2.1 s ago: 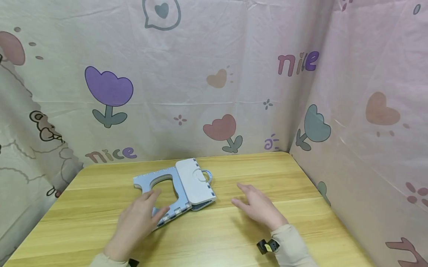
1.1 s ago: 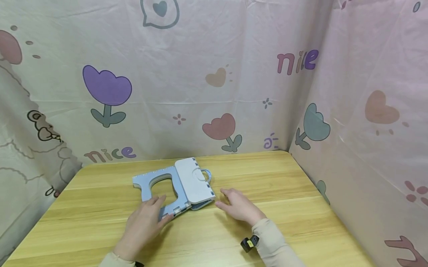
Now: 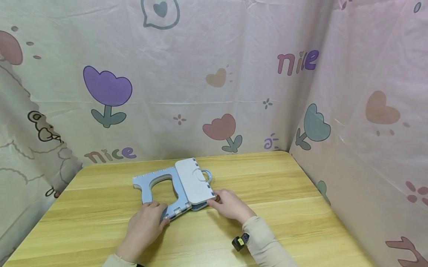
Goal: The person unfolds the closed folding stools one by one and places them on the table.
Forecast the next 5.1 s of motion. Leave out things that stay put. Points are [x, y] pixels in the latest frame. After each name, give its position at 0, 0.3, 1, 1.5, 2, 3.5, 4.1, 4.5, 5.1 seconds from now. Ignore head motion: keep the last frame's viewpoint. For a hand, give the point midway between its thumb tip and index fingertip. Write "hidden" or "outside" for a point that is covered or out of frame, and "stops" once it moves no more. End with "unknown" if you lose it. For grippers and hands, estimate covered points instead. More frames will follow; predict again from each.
light blue folding stool: [178, 190] [179, 190] [185, 192] [193, 192] [199, 192] [209, 181] stops
left hand: [162, 217] [165, 219] [173, 221] [180, 220] [187, 222] [199, 212] [200, 210] [200, 209] [203, 208]
right hand: [202, 202] [204, 200] [214, 201] [222, 203] [227, 203] [236, 180] [229, 176] [225, 175] [218, 175]

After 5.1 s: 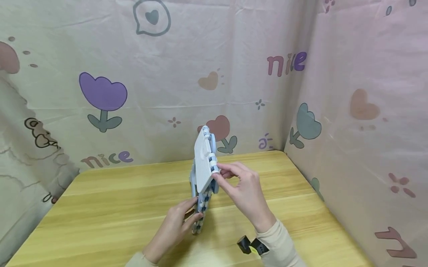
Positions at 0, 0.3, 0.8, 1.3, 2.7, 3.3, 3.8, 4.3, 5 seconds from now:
left hand: [198, 207] [199, 207] [202, 207] [200, 208] [201, 209] [199, 209] [196, 210] [191, 209] [189, 209]
right hand: [210, 173] [207, 172] [201, 172] [202, 178] [201, 203] [203, 202] [207, 202] [212, 202] [217, 199]

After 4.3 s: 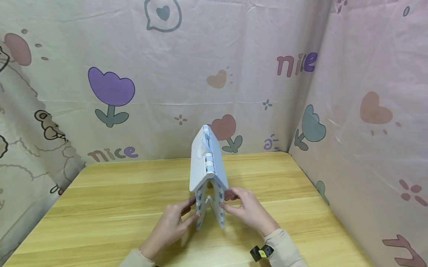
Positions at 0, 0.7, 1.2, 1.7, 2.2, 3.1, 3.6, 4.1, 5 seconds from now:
left hand: [195, 208] [193, 208] [191, 207] [188, 207] [189, 207] [188, 207] [169, 176] [185, 155] [197, 156]
right hand: [216, 202] [221, 200] [224, 199] [227, 199] [228, 200] [233, 189] [241, 162] [225, 149] [213, 153]

